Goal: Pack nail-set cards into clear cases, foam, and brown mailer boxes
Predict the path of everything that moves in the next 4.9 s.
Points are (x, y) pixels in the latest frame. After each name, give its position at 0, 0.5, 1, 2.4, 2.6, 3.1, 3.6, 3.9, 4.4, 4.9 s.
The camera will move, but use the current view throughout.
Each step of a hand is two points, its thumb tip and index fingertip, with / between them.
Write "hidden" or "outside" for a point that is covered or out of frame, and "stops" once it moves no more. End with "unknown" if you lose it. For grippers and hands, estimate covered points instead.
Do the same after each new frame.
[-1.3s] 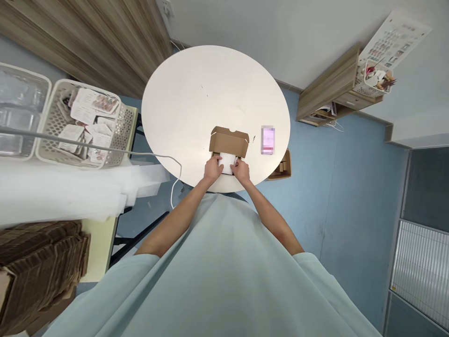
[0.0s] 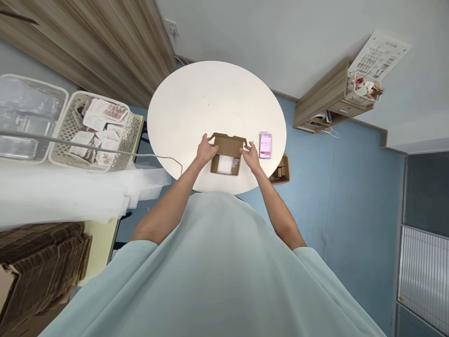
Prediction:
brown mailer box: (227, 153) (227, 155) (226, 157) (227, 165) stops
left hand: (217, 149)/(207, 132) (216, 158)/(213, 142) (212, 166)/(211, 153) (210, 171)/(213, 169) (210, 174)/(213, 168) (214, 175)/(215, 170) (213, 171)/(214, 172) (215, 168)/(212, 164) stops
right hand: (239, 147)/(248, 140) (239, 158)/(244, 146) (239, 167)/(243, 156) (241, 176)/(239, 172) (241, 176)/(239, 172) (239, 174)/(237, 172) (243, 171)/(240, 175) (242, 168)/(240, 166) stops

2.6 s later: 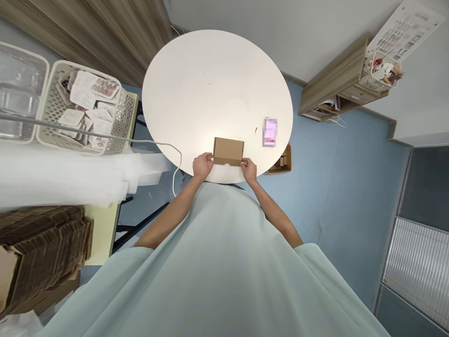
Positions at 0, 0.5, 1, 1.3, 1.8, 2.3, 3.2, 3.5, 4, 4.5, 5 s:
brown mailer box: (228, 152) (228, 152) (229, 158) (229, 155) (228, 155) (228, 155) (227, 165) (227, 164) (233, 164) (243, 178) (270, 213)
left hand: (211, 161)/(214, 155) (215, 162)/(215, 157) (214, 157)/(215, 159) (216, 154)/(213, 150) (215, 155)/(214, 150) (216, 154)/(214, 149) (214, 173)/(213, 171) (215, 172)/(213, 170) (221, 169)/(217, 169) (229, 182)/(226, 180) (255, 211)/(254, 207)
right hand: (243, 164)/(240, 159) (241, 162)/(238, 159) (245, 158)/(242, 163) (244, 155)/(243, 154) (243, 155)/(242, 149) (243, 154)/(242, 150) (238, 172)/(239, 170) (238, 171)/(239, 170) (245, 171)/(247, 172) (257, 189)/(258, 187) (278, 231)/(280, 227)

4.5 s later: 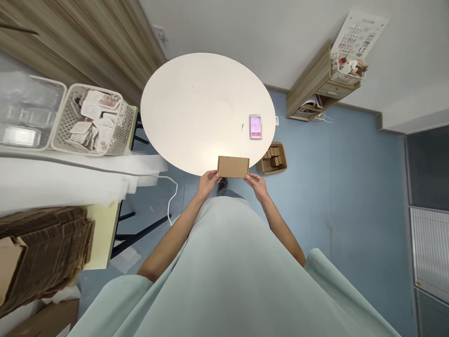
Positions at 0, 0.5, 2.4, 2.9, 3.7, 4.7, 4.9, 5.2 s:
brown mailer box: (233, 167) (263, 198) (308, 155) (292, 152) (273, 158) (277, 155) stops
left hand: (220, 172)/(218, 172) (249, 198)/(247, 196) unknown
right hand: (246, 174)/(249, 175) (273, 213)/(275, 211) (309, 164)/(312, 165) (290, 158)/(292, 157) (273, 165)/(273, 164) (283, 163)/(280, 162) (291, 160)/(287, 159) (304, 154)/(300, 153)

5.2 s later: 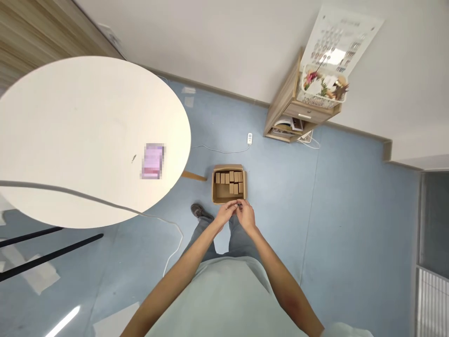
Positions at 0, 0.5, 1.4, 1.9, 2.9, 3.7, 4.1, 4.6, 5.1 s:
left hand: (241, 204)/(240, 203) (203, 241)/(211, 232) outside/(9, 261) outside outside outside outside outside outside
right hand: (237, 206)/(234, 203) (205, 232)/(206, 223) outside/(6, 262) outside outside outside outside outside outside

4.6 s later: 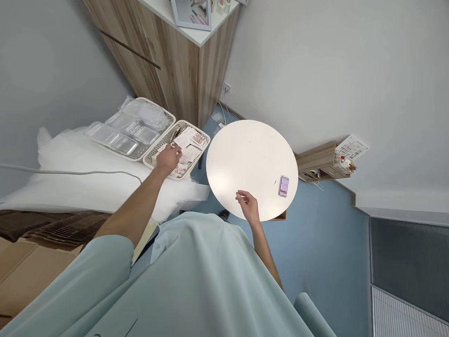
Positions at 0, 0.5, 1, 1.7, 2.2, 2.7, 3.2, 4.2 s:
nail-set card: (177, 151) (226, 170) (250, 184) (252, 184) (252, 185) (251, 189) (249, 188) (253, 186)
left hand: (180, 154)/(181, 154) (223, 161)/(220, 162) (250, 175)/(245, 173) (257, 176)/(250, 172) (251, 177)/(244, 170) (251, 181)/(253, 176) (253, 185)/(252, 178) (251, 182)/(246, 174)
right hand: (237, 194)/(236, 193) (236, 185)/(235, 184) (257, 188)/(252, 193) (256, 189)/(254, 192) (259, 190)/(256, 193) (257, 195)/(254, 199) (255, 193)/(253, 195) (260, 190)/(257, 195)

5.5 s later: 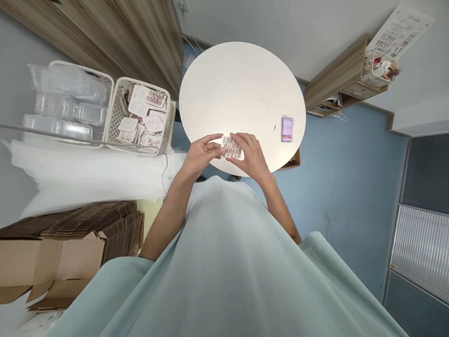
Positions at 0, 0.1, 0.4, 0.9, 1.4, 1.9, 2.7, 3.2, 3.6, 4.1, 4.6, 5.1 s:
nail-set card: (232, 147) (233, 147) (231, 147) (215, 150) (210, 150) (210, 150) hidden hidden hidden hidden hidden (233, 144)
clear plastic case: hidden hidden hidden hidden hidden hidden hidden hidden (32, 124) (86, 113) (203, 138) (270, 141)
left hand: (230, 150)/(225, 136) (231, 150)/(225, 137) (230, 150)/(224, 137) (214, 152)/(209, 142) (196, 156)/(195, 148) (187, 155)/(186, 147) (120, 123)/(98, 112) (73, 127)/(14, 117) (73, 118)/(28, 117) (109, 119)/(69, 99) (210, 152)/(205, 122) (277, 150)/(267, 132)
right hand: (227, 156)/(224, 132) (226, 157)/(224, 132) (224, 155)/(223, 127) (210, 156)/(204, 134) (208, 153)/(204, 137) (206, 152)/(204, 134) (160, 142)/(161, 117) (150, 145)/(149, 118) (151, 147)/(149, 121) (155, 149)/(155, 124) (202, 146)/(213, 118) (276, 145)/(272, 129)

